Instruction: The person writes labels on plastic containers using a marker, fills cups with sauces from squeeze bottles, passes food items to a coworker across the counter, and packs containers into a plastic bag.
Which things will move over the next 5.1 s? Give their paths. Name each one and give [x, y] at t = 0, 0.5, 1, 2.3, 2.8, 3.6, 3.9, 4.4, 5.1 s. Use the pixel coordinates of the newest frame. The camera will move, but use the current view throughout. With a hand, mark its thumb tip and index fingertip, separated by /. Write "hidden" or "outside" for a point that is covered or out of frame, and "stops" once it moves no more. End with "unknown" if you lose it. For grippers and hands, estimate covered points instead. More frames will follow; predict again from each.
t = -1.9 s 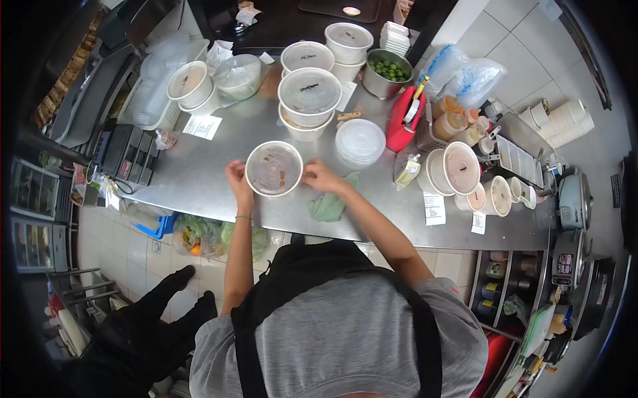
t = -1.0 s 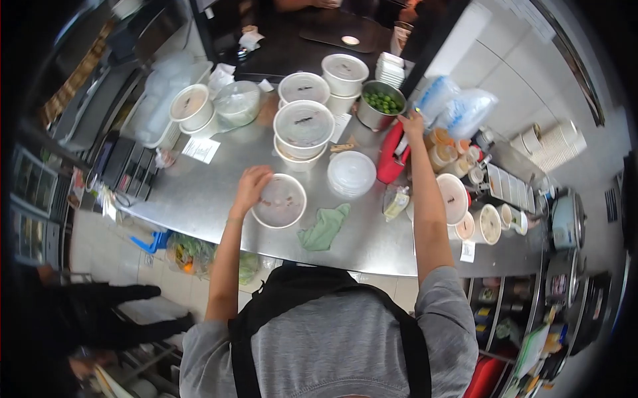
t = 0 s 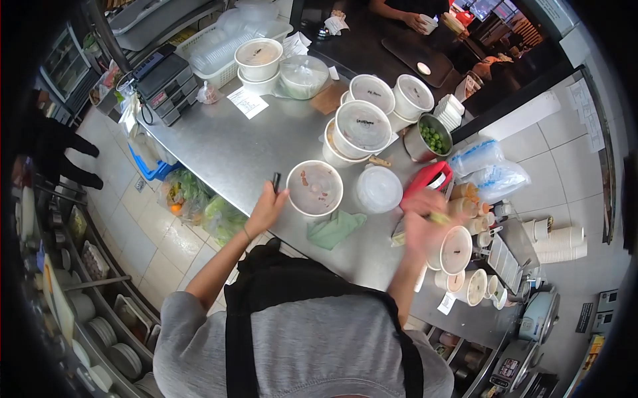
white paper bowl with clear lid: [315, 188] [315, 194] [316, 194] [316, 195] [315, 194] [317, 194] [317, 194] [317, 194] [469, 277]
yellow marker: [437, 217] [332, 174] [327, 177] [339, 172] [337, 172] [348, 175] [335, 187] [352, 218] [463, 357]
black marker cap: [276, 182] [280, 192] [280, 191] [280, 192] [281, 192] [297, 201] [301, 205] [334, 229] [470, 339]
left hand: [287, 190]/[280, 188] [299, 208]/[287, 198] [299, 207]/[286, 198] [299, 208]/[289, 198] [299, 208]/[289, 199] [301, 209]/[291, 202] [301, 203]/[298, 200] [303, 191]/[296, 183] [472, 262]/[469, 259]
right hand: [472, 210]/[441, 208] [308, 178]/[318, 182] [309, 178]/[317, 183] [319, 174]/[327, 179] [319, 176]/[328, 180] [319, 172]/[328, 177] [322, 188]/[339, 178] [363, 212]/[379, 206] [477, 366]/[479, 366]

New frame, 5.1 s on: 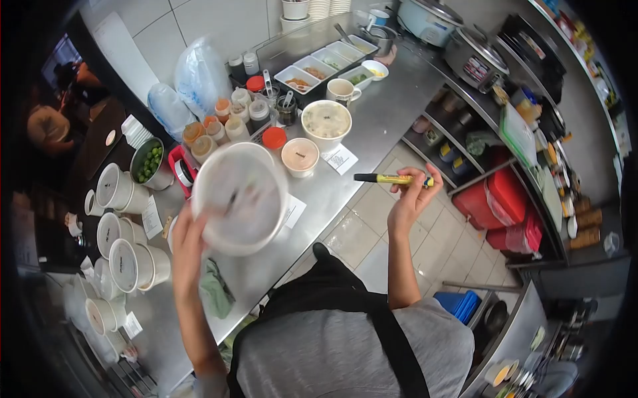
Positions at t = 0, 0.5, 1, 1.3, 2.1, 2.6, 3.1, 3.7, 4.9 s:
white paper bowl with clear lid: [239, 198] [327, 101] stops
yellow marker: [402, 180] [349, 171] [348, 188] [296, 227] [165, 143] [170, 150] stops
black marker cap: [365, 177] [362, 194] [360, 206] [315, 244] hidden hidden hidden hidden hidden
green cloth: [215, 289] [215, 289] [215, 289] [217, 283] [210, 277] [207, 288] [207, 270] [212, 287] [212, 287]
small lidded paper cup with pink contents: [300, 156] [300, 156] [307, 192] [253, 240] [243, 243] stops
small clear sauce cup with lid: hidden hidden hidden hidden hidden hidden [253, 65] [242, 26] [180, 226]
left hand: [201, 213]/[208, 205] [309, 101]/[303, 110] [244, 244]/[238, 244] [215, 298]/[208, 295] [220, 298]/[207, 281] [200, 202]/[196, 196] [207, 199]/[205, 198] [248, 37]/[226, 19] [176, 231]/[163, 214]
right hand: [421, 172]/[426, 163] [342, 160]/[342, 153] [318, 182]/[323, 183] [265, 232]/[270, 233] [150, 139]/[151, 128] [255, 39]/[259, 37] [264, 71]/[266, 72] [250, 23]/[236, 24] [208, 160]/[187, 135]

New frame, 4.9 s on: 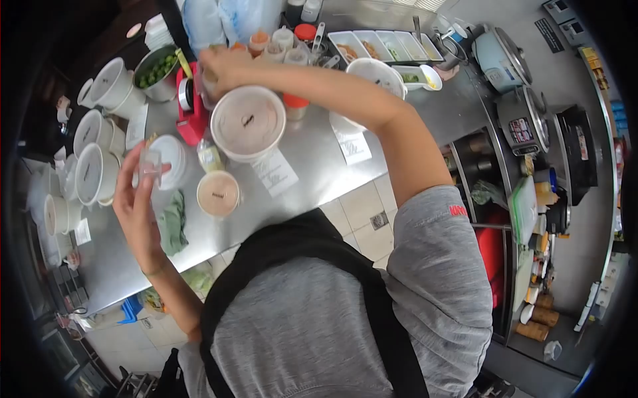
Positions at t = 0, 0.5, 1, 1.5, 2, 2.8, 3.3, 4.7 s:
green cloth: [172, 223] [172, 223] [172, 223] [172, 223] [172, 223] [172, 223] [169, 233] [167, 237]
small clear sauce cup with lid: [150, 164] [119, 181] [148, 192] [145, 193] [139, 183] [134, 241] [125, 241] [121, 240]
squeeze bottle of brown sauce: [212, 78] [195, 75] [203, 114] [183, 106] [191, 97] [215, 78] stops
left hand: [142, 171]/[137, 143] [131, 181]/[117, 158] [163, 195]/[139, 172] [161, 194]/[135, 172] [152, 186]/[130, 165] [141, 245]/[127, 234] [113, 248]/[95, 247] [137, 259]/[114, 242]
right hand: [216, 91]/[206, 56] [145, 88]/[147, 30] [187, 125]/[154, 126] [161, 125]/[141, 132] [181, 107]/[151, 109] [197, 98]/[185, 77] [167, 236]/[158, 231] [112, 233]/[100, 226]

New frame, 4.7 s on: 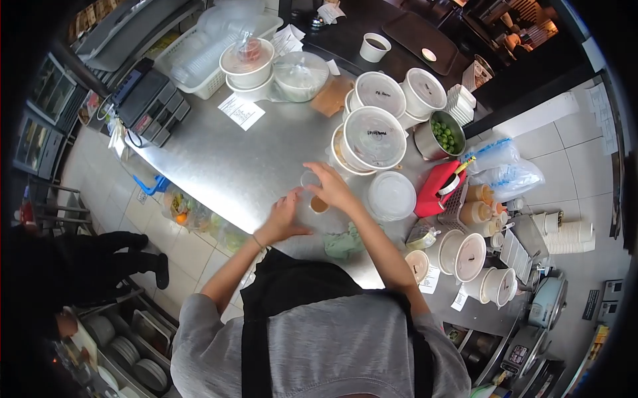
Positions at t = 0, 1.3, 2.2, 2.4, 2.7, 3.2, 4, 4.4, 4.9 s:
green cloth: [344, 242] [344, 242] [367, 234] stops
small clear sauce cup with lid: [319, 203] [317, 202] [331, 201] stops
clear plastic bag: hidden hidden [501, 152] [523, 150] [465, 171] [394, 244] [404, 272] [392, 291] [312, 232]
left hand: [308, 229]/[301, 188] [327, 210]/[317, 188] [356, 247]/[353, 239] [378, 240]/[374, 229] [431, 175]/[431, 159] [412, 240]/[417, 207] [387, 279]/[395, 275] [353, 319]/[364, 320] [297, 232]/[299, 228]
right hand: [312, 183]/[308, 162] [332, 220]/[324, 202] [523, 138]/[524, 139] [556, 132]/[556, 135] [466, 213]/[460, 199] [428, 231]/[431, 221] [436, 250]/[404, 234] [425, 275]/[408, 271] [340, 213]/[342, 208]

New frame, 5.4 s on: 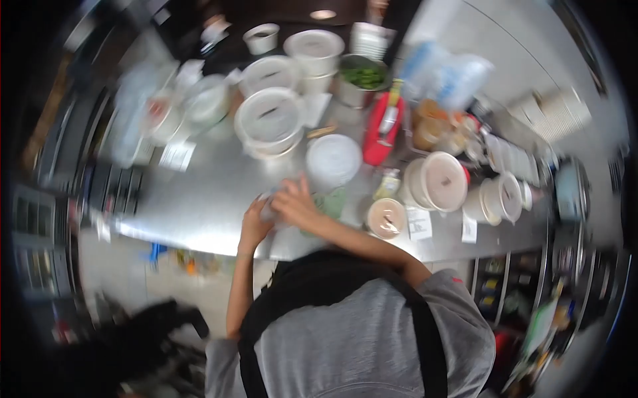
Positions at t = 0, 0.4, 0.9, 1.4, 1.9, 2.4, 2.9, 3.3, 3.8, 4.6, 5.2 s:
small clear sauce cup with lid: [271, 208] [258, 202] hidden hidden hidden hidden hidden [290, 196] [339, 251] [432, 240] hidden
clear plastic bag: [272, 209] [261, 203] [259, 211] [269, 191] [255, 199] [271, 205] [285, 210] [280, 211] [353, 246] [445, 234] [477, 246]
left hand: [268, 220]/[267, 195] [259, 218]/[255, 201] [285, 220]/[284, 206] [286, 225]/[283, 210] [292, 211]/[285, 199] [288, 199]/[283, 192] [281, 207]/[276, 201] [275, 210]/[273, 205] [341, 260]/[343, 247] [424, 222]/[432, 217] [469, 248]/[469, 239]
right hand: [281, 212]/[278, 205] [271, 210]/[273, 208] [258, 204]/[262, 199] [256, 212]/[258, 211] [262, 211]/[263, 180] [269, 211]/[256, 192] [296, 205]/[276, 183] [290, 234]/[285, 240] [361, 239]/[358, 227] [460, 241]/[452, 240] [477, 257]/[489, 253]

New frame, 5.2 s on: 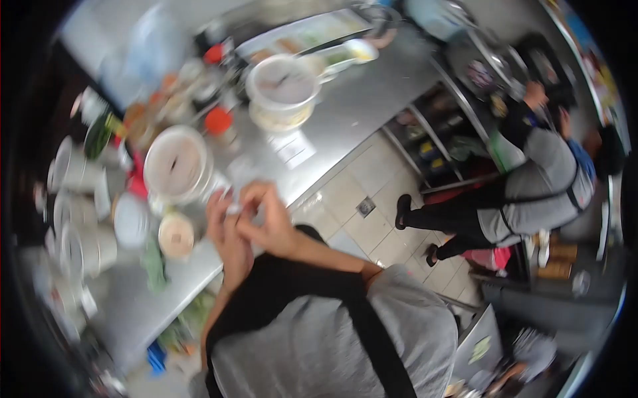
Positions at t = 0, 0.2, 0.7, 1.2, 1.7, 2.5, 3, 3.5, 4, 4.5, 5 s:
clear plastic bag: [233, 199] [247, 191] [305, 176] [354, 158] hidden hidden hidden hidden hidden hidden hidden
white paper cup of orange sauce: hidden hidden hidden [575, 149] [575, 149] [375, 90] [170, 312] [111, 304] [118, 282] stops
left hand: [231, 208]/[228, 195] [241, 203]/[245, 183] [296, 196]/[299, 180] [356, 152]/[355, 159] [359, 92]/[355, 85] [364, 88]/[363, 84] [188, 240]/[188, 243] [113, 299]/[117, 300] [56, 331]/[56, 329] [66, 324]/[64, 323] [53, 316]/[52, 313]
right hand: [239, 214]/[247, 197] [261, 207]/[269, 191] [315, 215]/[316, 203] [405, 171]/[423, 135] [387, 158]/[382, 144] [363, 193]/[357, 186] [296, 236]/[289, 230] [130, 308]/[122, 303] [101, 341]/[97, 334] [81, 311]/[83, 310] [84, 227]/[89, 225]

